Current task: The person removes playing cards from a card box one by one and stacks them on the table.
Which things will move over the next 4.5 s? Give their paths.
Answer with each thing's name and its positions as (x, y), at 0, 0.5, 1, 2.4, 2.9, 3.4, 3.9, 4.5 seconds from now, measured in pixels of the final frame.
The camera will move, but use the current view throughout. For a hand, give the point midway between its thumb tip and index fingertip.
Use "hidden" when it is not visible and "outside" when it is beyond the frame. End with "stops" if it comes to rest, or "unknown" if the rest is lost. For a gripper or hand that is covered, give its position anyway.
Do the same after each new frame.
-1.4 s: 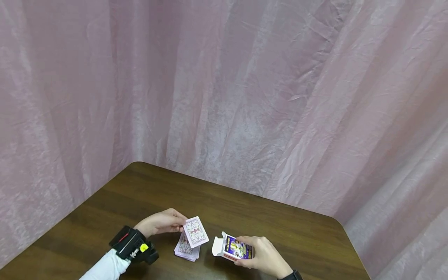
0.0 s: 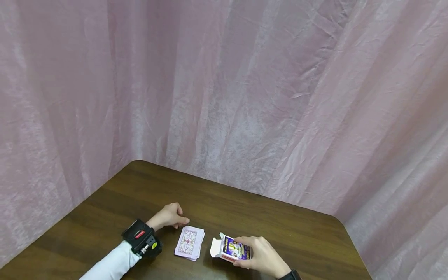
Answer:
purple playing card box: (235, 250) (235, 246) (237, 245) (240, 247) (239, 249) (237, 248) (236, 242) (236, 239)
pink-backed playing card: hidden hidden hidden (192, 232) (187, 238) (186, 241) (188, 248) (188, 248)
left hand: (185, 219) (216, 242) (219, 245) (185, 223) (186, 225) (182, 228) (217, 228) (219, 239)
right hand: (232, 251) (232, 246) (233, 245) (236, 249) (234, 250) (233, 249) (232, 242) (232, 240)

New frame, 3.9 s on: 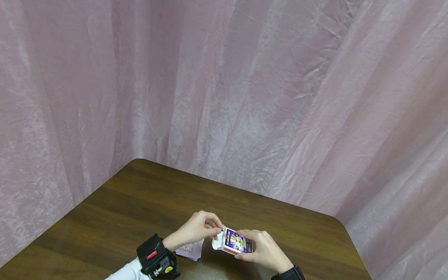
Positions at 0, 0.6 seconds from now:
left hand: (218, 229) (220, 239)

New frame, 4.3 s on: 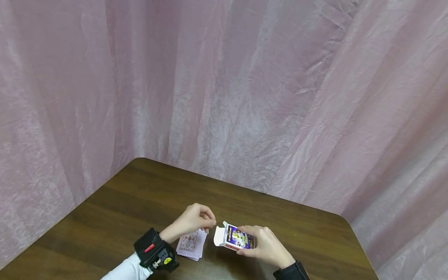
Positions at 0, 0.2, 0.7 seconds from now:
left hand: (211, 222) (223, 231) (222, 236)

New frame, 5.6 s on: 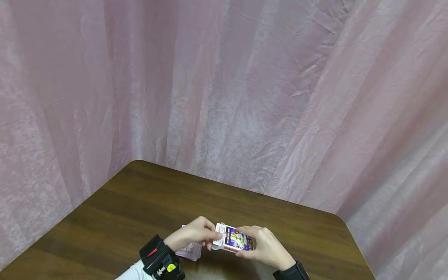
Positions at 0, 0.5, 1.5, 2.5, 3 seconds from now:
pink-backed playing card: (221, 235) (215, 230) (200, 221) (187, 240) (186, 240)
left hand: (217, 239) (208, 229) (191, 213) (183, 227) (203, 220)

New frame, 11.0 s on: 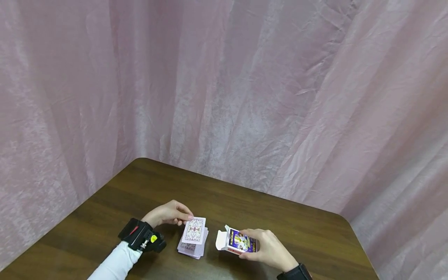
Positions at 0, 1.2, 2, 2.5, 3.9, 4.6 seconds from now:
pink-backed playing card: (194, 230) (189, 238) (190, 247) stops
pink-backed playing card: hidden hidden hidden (226, 236) (208, 225) (194, 232)
left hand: (191, 218) (185, 219) (222, 241) (224, 240) (195, 222) (188, 220)

